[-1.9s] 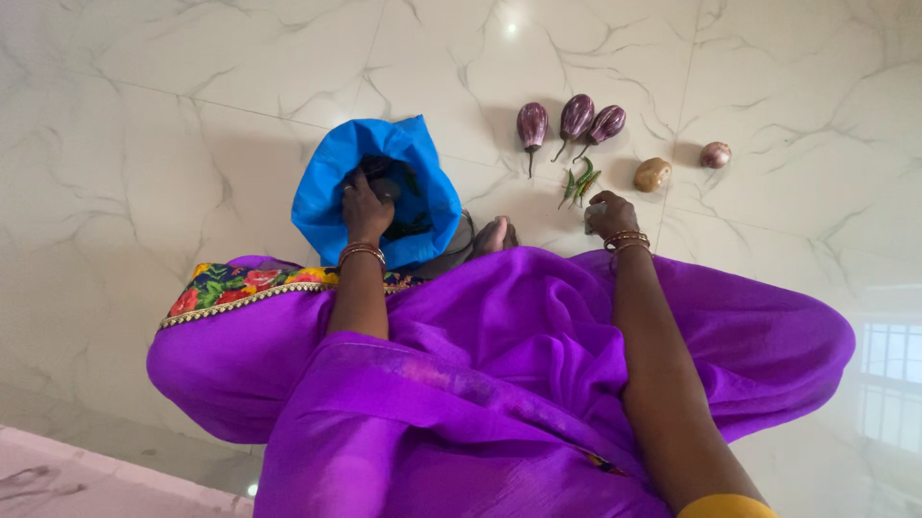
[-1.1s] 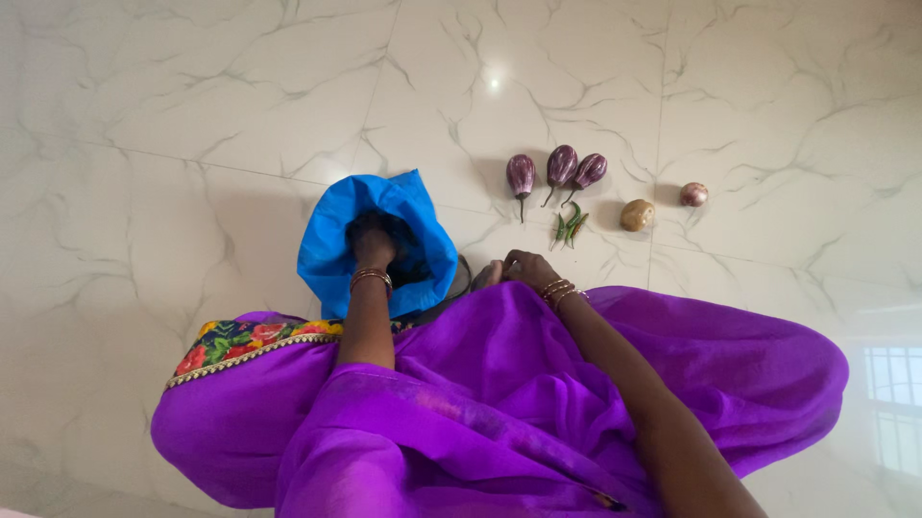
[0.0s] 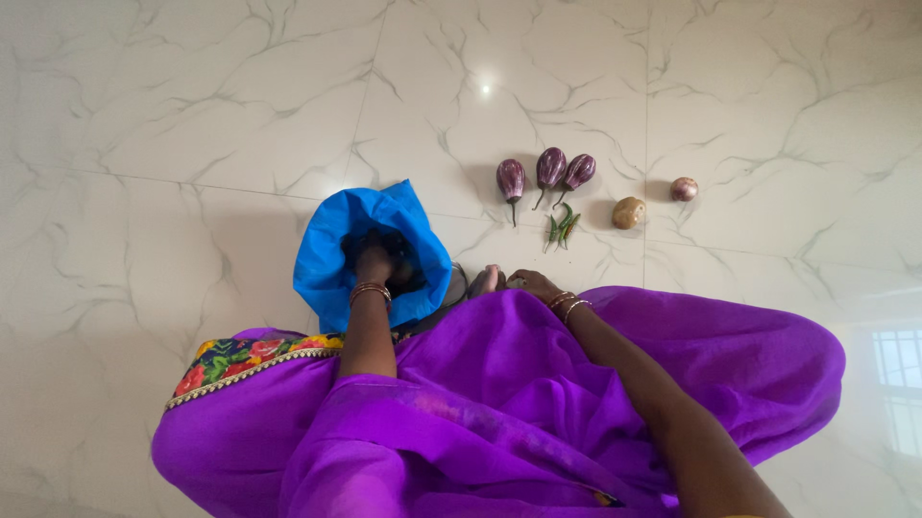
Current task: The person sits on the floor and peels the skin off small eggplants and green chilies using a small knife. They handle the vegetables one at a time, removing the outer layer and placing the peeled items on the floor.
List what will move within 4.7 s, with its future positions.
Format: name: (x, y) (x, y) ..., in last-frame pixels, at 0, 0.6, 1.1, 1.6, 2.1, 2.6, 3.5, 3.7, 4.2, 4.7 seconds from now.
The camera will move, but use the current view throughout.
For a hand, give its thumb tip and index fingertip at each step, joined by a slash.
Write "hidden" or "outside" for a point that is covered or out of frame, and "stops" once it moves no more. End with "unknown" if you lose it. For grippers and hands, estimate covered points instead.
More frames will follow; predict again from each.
long-stemmed striped purple eggplant: hidden hidden (367, 256) (327, 234) (372, 190) (456, 186) (500, 216) (508, 222) (491, 195) (504, 222)
small grey wiping cloth: (516, 283) hidden hidden hidden hidden (556, 188) (521, 204) (523, 200) (507, 217) (529, 204)
left hand: (399, 250)/(378, 226) (404, 248)/(382, 236) (383, 239)/(370, 244) (341, 215)/(326, 233) (362, 176)/(375, 170) (432, 163)/(460, 168) (485, 185)/(510, 192) (490, 187)/(514, 192) (470, 177)/(488, 181) (492, 188)/(505, 196)
right hand: (501, 289)/(502, 278) (500, 290)/(502, 276) (502, 291)/(506, 283) (503, 297)/(507, 287) (502, 291)/(505, 283) (548, 196)/(556, 176) (529, 225)/(518, 204) (534, 221)/(523, 199) (522, 234)/(504, 218) (541, 220)/(536, 199)

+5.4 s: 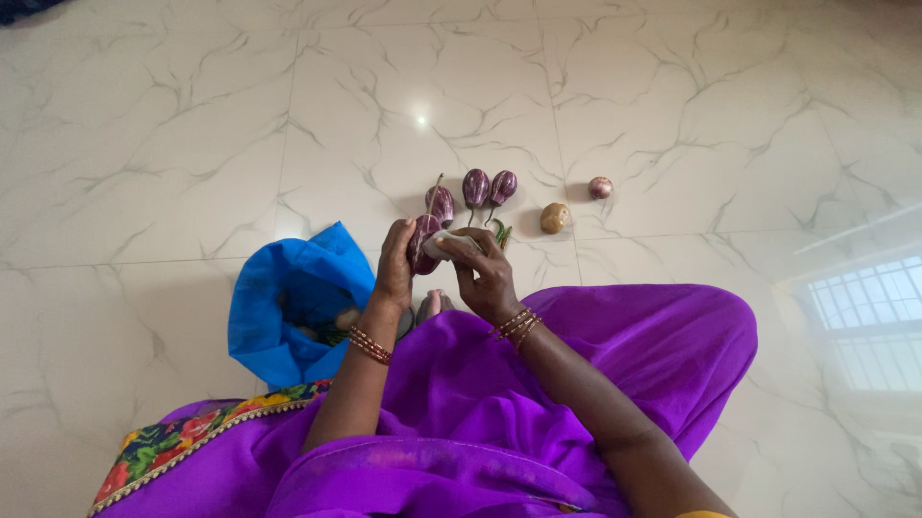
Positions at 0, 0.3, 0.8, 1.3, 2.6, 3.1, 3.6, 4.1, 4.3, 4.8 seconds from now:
long-stemmed striped purple eggplant: (424, 245) (428, 250) (406, 237) (417, 244) (424, 248) (408, 239) (428, 253) (408, 241) (426, 254) (402, 239)
small grey wiping cloth: (439, 245) (447, 238) (423, 259) (441, 243) (445, 241) (427, 255) (449, 241) (425, 255) (445, 246) (419, 258)
left hand: (407, 220)/(419, 226) (411, 224)/(422, 229) (383, 219)/(402, 221) (397, 221)/(411, 224) (409, 224)/(420, 227) (388, 219)/(403, 223) (414, 226)/(433, 228) (391, 222)/(407, 226) (411, 226)/(428, 229) (384, 219)/(402, 224)
right hand: (455, 257)/(441, 239) (461, 249)/(451, 229) (442, 273)/(424, 255) (453, 256)/(443, 236) (459, 252)/(448, 234) (439, 268)/(430, 250) (463, 250)/(453, 231) (441, 268)/(431, 249) (457, 254)/(446, 237) (434, 272)/(422, 252)

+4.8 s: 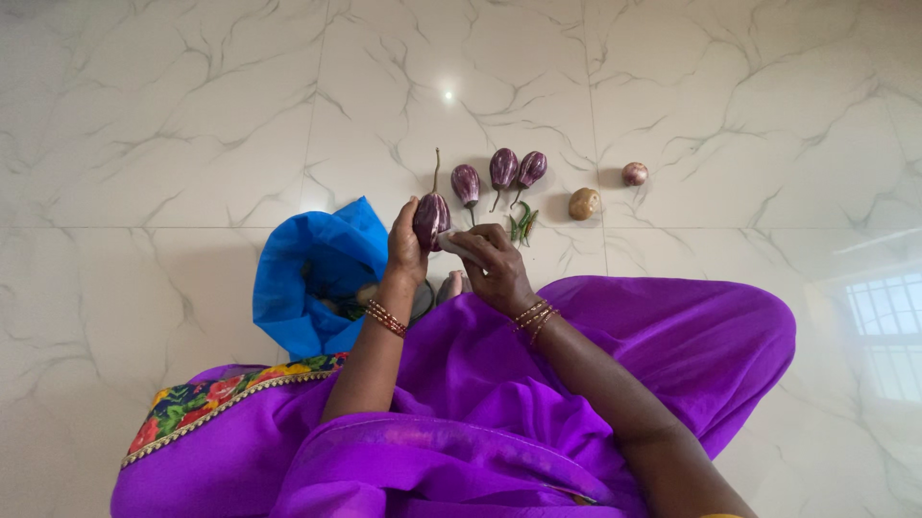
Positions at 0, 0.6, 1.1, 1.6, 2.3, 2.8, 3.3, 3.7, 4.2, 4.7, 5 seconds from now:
long-stemmed striped purple eggplant: (431, 220) (457, 236) (454, 236) (435, 224) (459, 238) (445, 227) (453, 237) (440, 226) (451, 235) (451, 235) (457, 242)
small grey wiping cloth: (448, 240) (476, 228) (469, 235) (449, 246) (483, 226) (449, 247) (476, 230) (446, 252) (474, 229) (462, 240) (478, 230)
left hand: (413, 199)/(431, 205) (443, 209)/(458, 213) (442, 210)/(454, 215) (416, 205)/(435, 209) (441, 210)/(455, 214) (430, 209)/(445, 213) (441, 212)/(457, 216) (424, 209)/(443, 211) (436, 209)/(452, 212) (437, 212)/(452, 217) (443, 214)/(457, 217)
right hand: (462, 254)/(452, 234) (488, 242)/(480, 221) (486, 242)/(472, 227) (462, 260)/(451, 242) (487, 238)/(487, 217) (463, 264)/(453, 247) (484, 242)/(479, 220) (459, 266)/(446, 251) (481, 244)/(475, 226) (474, 253)/(462, 237) (490, 243)/(479, 222)

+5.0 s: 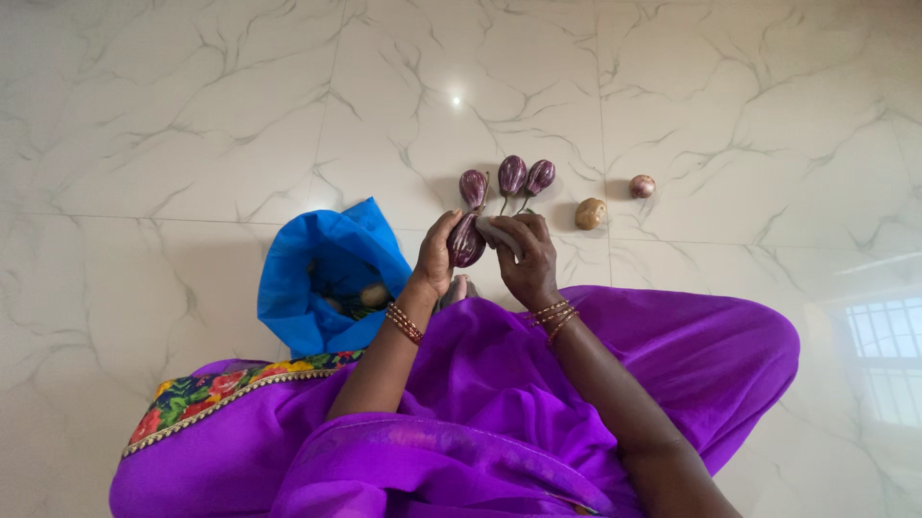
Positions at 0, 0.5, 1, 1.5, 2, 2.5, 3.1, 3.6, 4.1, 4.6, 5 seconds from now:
long-stemmed striped purple eggplant: (465, 240) (449, 224) (460, 234) (454, 223) (449, 223) (463, 235) (448, 223) (462, 238) (451, 227) (463, 236) (461, 235)
small grey wiping cloth: (488, 229) (456, 248) (484, 226) (468, 236) (463, 237) (484, 230) (463, 240) (482, 230) (469, 231) (481, 227) (480, 226)
left hand: (453, 212)/(467, 215) (430, 206)/(452, 211) (445, 206)/(461, 210) (436, 204)/(454, 206) (432, 204)/(451, 207) (453, 209)/(467, 213) (427, 205)/(447, 209) (450, 211)/(468, 215) (432, 206)/(452, 210) (450, 210)/(469, 215) (448, 211)/(465, 213)
right hand: (499, 243)/(491, 221) (469, 264)/(456, 249) (495, 242)/(490, 221) (481, 250)/(471, 236) (475, 255)/(465, 240) (498, 243)/(490, 222) (473, 260)/(463, 243) (497, 244)/(489, 225) (476, 254)/(470, 235) (493, 243)/(483, 226) (488, 245)/(481, 228)

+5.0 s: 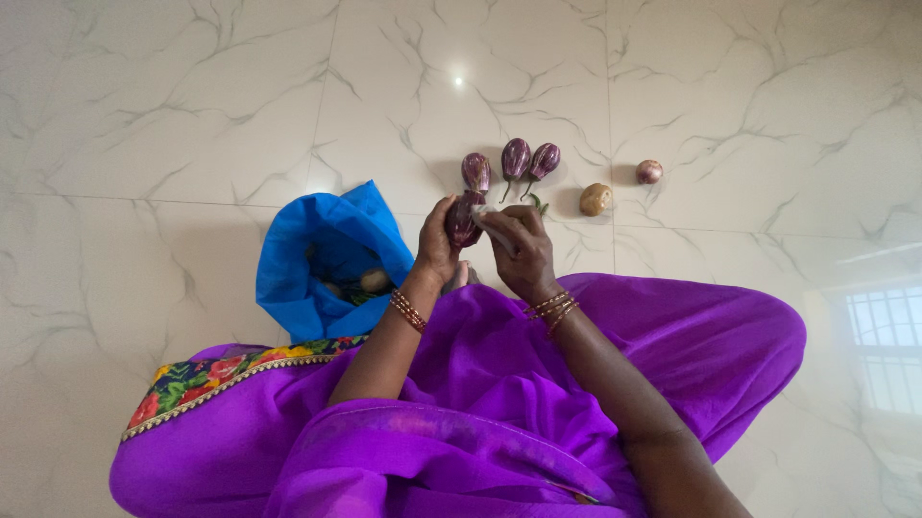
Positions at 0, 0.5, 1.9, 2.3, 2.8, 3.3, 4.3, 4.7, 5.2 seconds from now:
small grey wiping cloth: (481, 213) (472, 221) (486, 214) (468, 222) (464, 223) (468, 202) (457, 225) (476, 214) (449, 230)
left hand: (448, 197)/(465, 200) (440, 193)/(460, 196) (454, 201)/(475, 205) (436, 194)/(457, 196) (437, 191)/(459, 196) (435, 200)/(462, 205) (434, 212)/(448, 217) (456, 221)/(462, 218) (429, 217)/(440, 216)
right hand: (489, 232)/(482, 215) (482, 237)/(470, 224) (499, 230)/(489, 211) (477, 241)/(468, 226) (482, 242)/(465, 228) (488, 219)/(472, 203) (473, 234)/(456, 228) (488, 223)/(473, 211) (471, 244)/(448, 234)

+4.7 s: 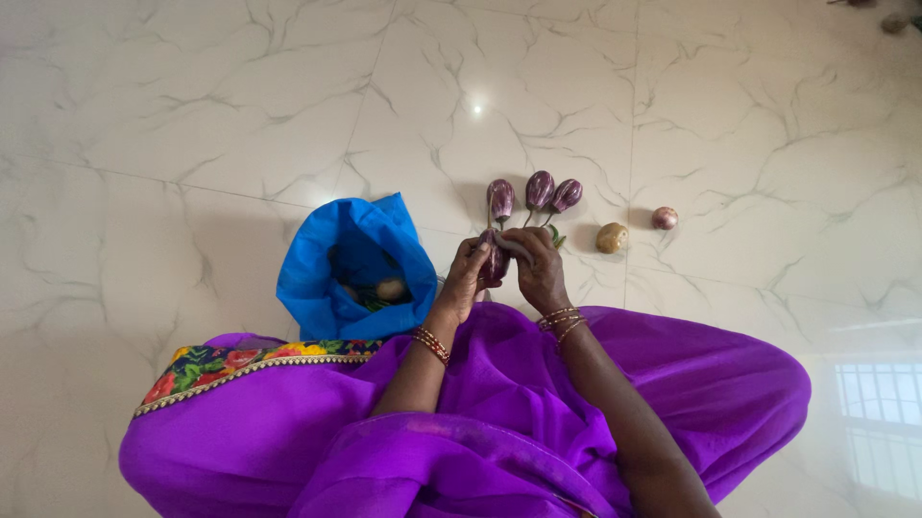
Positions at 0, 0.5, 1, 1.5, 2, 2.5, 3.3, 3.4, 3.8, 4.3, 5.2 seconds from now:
long-stemmed striped purple eggplant: (493, 258) (470, 245) (490, 256) (478, 249) (479, 250) (468, 243) (468, 253) (460, 249) (460, 248) (441, 250) (449, 249)
small grey wiping cloth: (504, 240) (477, 252) (500, 252) (480, 253) (495, 247) (477, 252) (481, 245) (471, 250) (470, 257) (464, 257) (458, 266)
left hand: (483, 244)/(487, 242) (456, 237)/(465, 238) (484, 244)/(491, 238) (463, 239)/(475, 239) (458, 235)/(483, 240) (450, 232)/(474, 235) (450, 235)/(474, 233) (443, 234)/(466, 232) (442, 236)/(463, 236) (422, 238)/(446, 234) (428, 239)/(454, 239)
right hand: (514, 250)/(502, 237) (496, 268)/(476, 256) (515, 255)/(502, 246) (501, 267)/(480, 257) (510, 255)/(499, 248) (496, 264)/(478, 254) (496, 260)/(482, 249) (484, 267)/(472, 253) (485, 270)/(468, 258) (479, 274)/(466, 257) (477, 282)/(459, 267)

